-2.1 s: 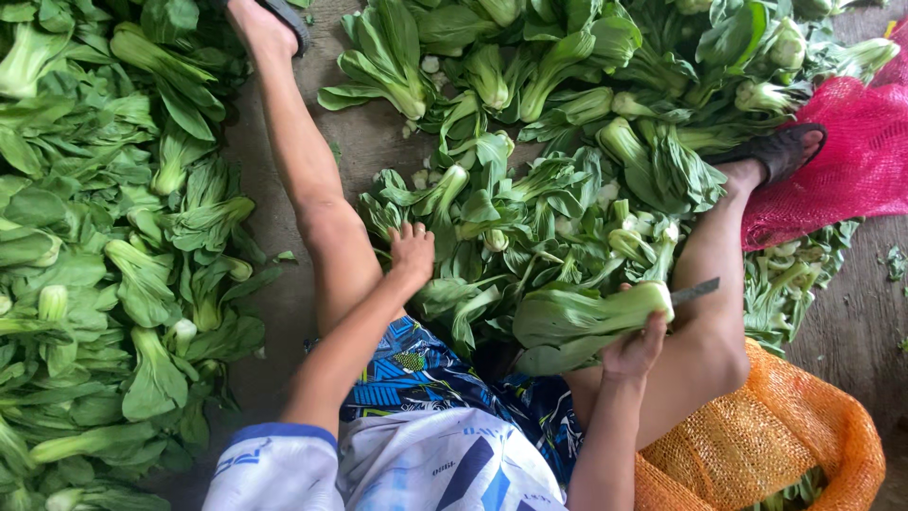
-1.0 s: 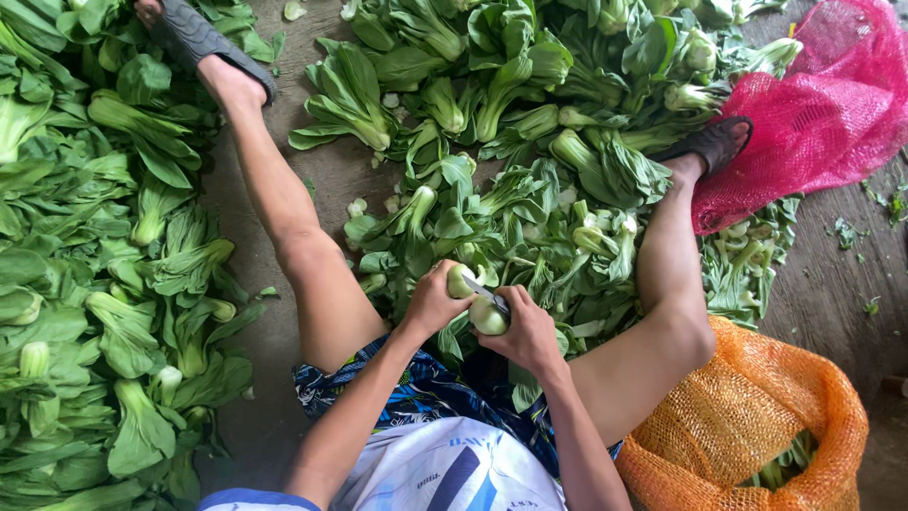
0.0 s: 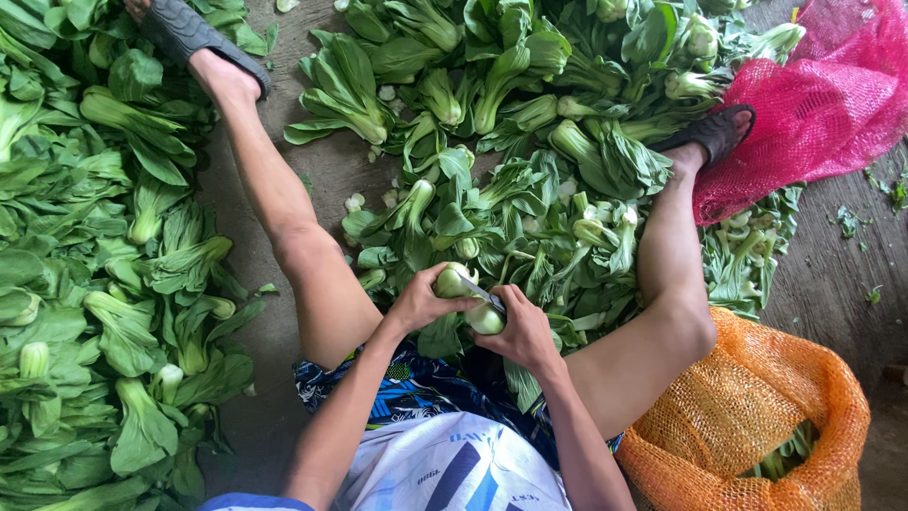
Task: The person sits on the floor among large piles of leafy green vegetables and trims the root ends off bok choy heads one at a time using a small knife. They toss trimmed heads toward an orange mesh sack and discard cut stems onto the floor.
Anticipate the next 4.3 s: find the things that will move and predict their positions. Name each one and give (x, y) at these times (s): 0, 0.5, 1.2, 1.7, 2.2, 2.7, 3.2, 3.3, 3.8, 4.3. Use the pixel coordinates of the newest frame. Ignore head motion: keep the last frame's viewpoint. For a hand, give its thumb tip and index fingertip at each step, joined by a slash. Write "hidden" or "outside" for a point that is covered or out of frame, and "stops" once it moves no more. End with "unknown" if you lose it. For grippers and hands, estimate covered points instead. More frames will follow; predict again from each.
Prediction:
small knife: (480, 291) (487, 306) (531, 267) (568, 262) (603, 245) (582, 252) (559, 260) (578, 266) (537, 273) (541, 287)
large bok choy head: (485, 319) (480, 327) (516, 308) (510, 335) (556, 318) (548, 313) (505, 334) (488, 334) hidden hidden
medium bok choy head: (451, 282) (458, 290) (449, 313) (482, 297) (530, 284) outside hidden hidden hidden hidden
left hand: (473, 304)/(468, 280) (481, 314)/(466, 286) (455, 287)/(465, 271) (445, 252)/(459, 260) (527, 298)/(531, 286) outside (506, 322)/(507, 315) (491, 304)/(499, 315) (317, 109)/(245, 37) (459, 246)/(439, 229)
right hand: (476, 337)/(491, 296) (472, 344)/(482, 299) (498, 319)/(506, 287) (546, 306)/(530, 287) (584, 286)/(560, 271) (592, 273)/(573, 263) (548, 282)/(538, 280) (564, 283)/(553, 280) (523, 297)/(516, 295) (526, 311)/(521, 308)

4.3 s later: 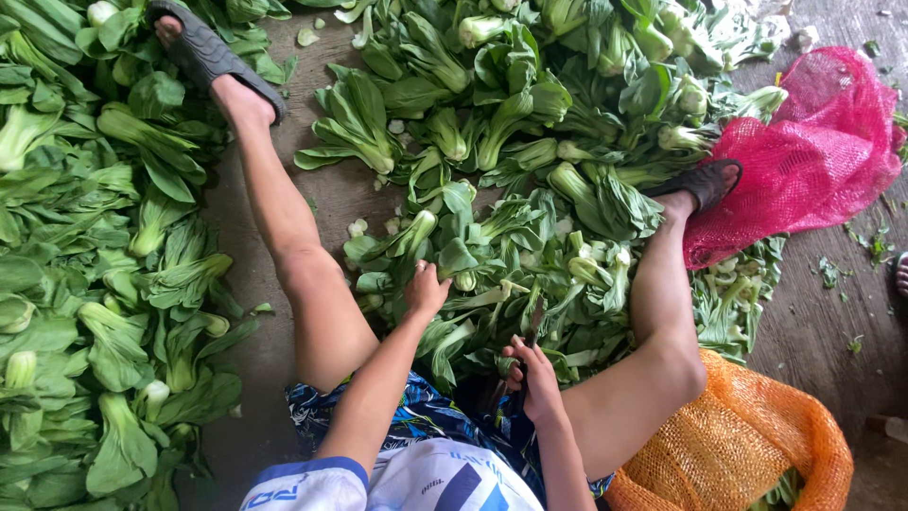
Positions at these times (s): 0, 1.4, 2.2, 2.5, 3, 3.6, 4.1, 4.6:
small knife: (535, 321) (484, 328) (558, 327) (556, 330) (525, 329) (486, 328) (491, 337) (530, 318)
small bok choy head: hidden (475, 326) (520, 355) (515, 354) (519, 352) (498, 355) (501, 353) (516, 361)
small bok choy head: hidden (460, 255) (460, 255) (460, 255) (470, 294) (474, 323) (474, 330) (466, 328)
left hand: (456, 276)/(438, 258) (487, 343)/(480, 314) (467, 320)/(468, 322) (445, 280)/(477, 265) (479, 315)/(470, 288) (489, 342)/(485, 323) (483, 355)/(481, 339) (474, 328)/(481, 320)
right hand: (519, 343)/(515, 341) (513, 323)/(512, 349) (531, 340)/(531, 329) (528, 346)/(537, 331) (498, 348)/(515, 339) (486, 364)/(501, 342) (488, 361)/(501, 343) (498, 355)/(506, 342)

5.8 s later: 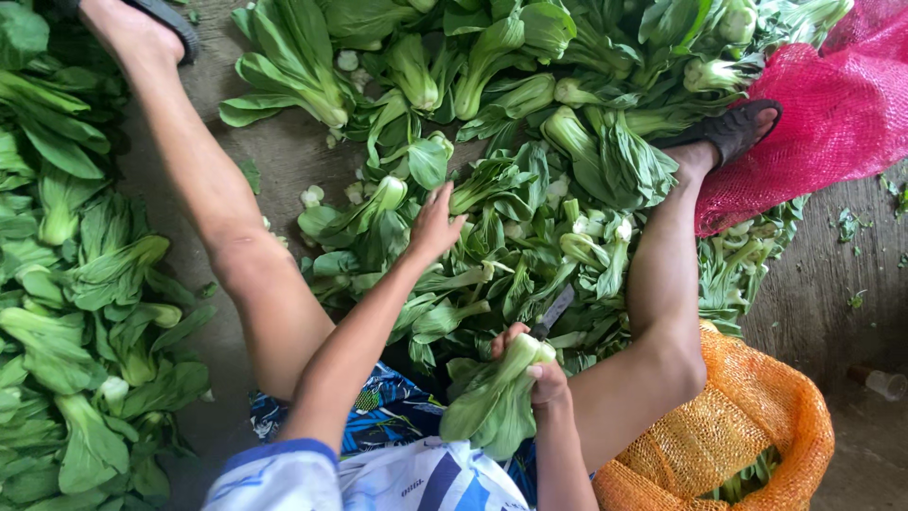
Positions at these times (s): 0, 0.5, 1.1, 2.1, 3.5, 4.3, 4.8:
small knife: (555, 309) (555, 306) (478, 321) hidden hidden (453, 306) (484, 301)
small bok choy head: (522, 380) (516, 368) (493, 350) (525, 328) (525, 335) (465, 338) (511, 327)
small bok choy head: (497, 376) (488, 359) (479, 342) (507, 321) (511, 313) (505, 315) (502, 316)
small leafy bok choy head: (487, 183) (469, 212) (446, 300) (455, 310) (492, 326) (487, 323) (484, 322)
slender bok choy head: (379, 203) (379, 203) (379, 203) (379, 203) (402, 194) (442, 314) (430, 327)
left hand: (470, 217)/(451, 181) (462, 239)/(444, 210) (468, 325)/(447, 271) (462, 323)/(459, 287) (425, 213)/(389, 199) (463, 322)/(439, 283) (452, 330)/(433, 293)
right hand: (534, 372)/(511, 339) (515, 357)/(505, 314) (475, 357)/(480, 307) (497, 336)/(506, 298) (489, 342)/(506, 302) (440, 351)/(464, 306) (480, 334)/(504, 301)

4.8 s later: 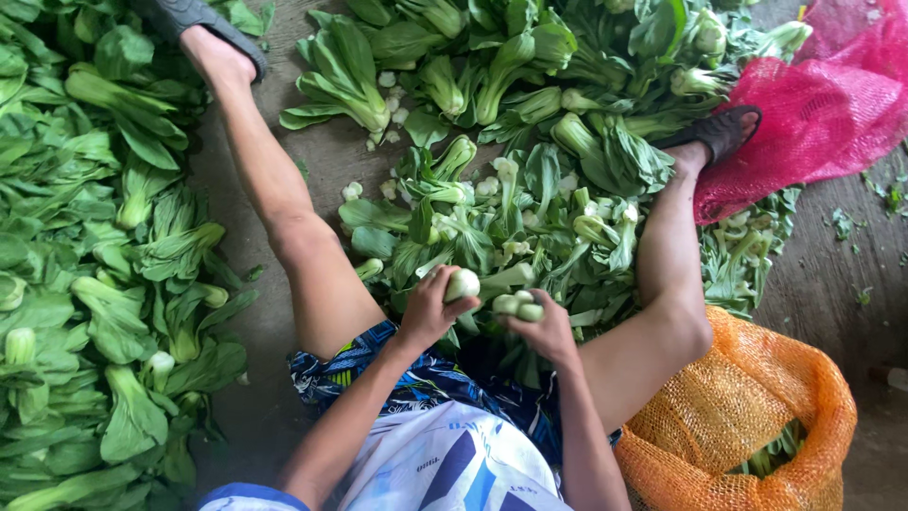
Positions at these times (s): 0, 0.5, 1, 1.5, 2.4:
small knife: (506, 281) (535, 276) (565, 271) (555, 277) (482, 295)
small bok choy head: (531, 312) (522, 327) (537, 320) (535, 313) (490, 327)
slender bok choy head: (461, 287) (485, 294) (497, 285) (497, 280) (468, 326)
small bok choy head: (436, 192) (436, 192) (437, 188) (460, 199) (469, 280)
left hand: (478, 301)/(459, 273) (488, 288)/(493, 278) (460, 215)/(458, 205) (454, 227)/(454, 199) (467, 297)/(466, 262)
right hand: (502, 318)/(523, 290) (510, 313)/(508, 290) (535, 309)/(522, 280) (509, 320)/(512, 284) (468, 345)/(481, 297)

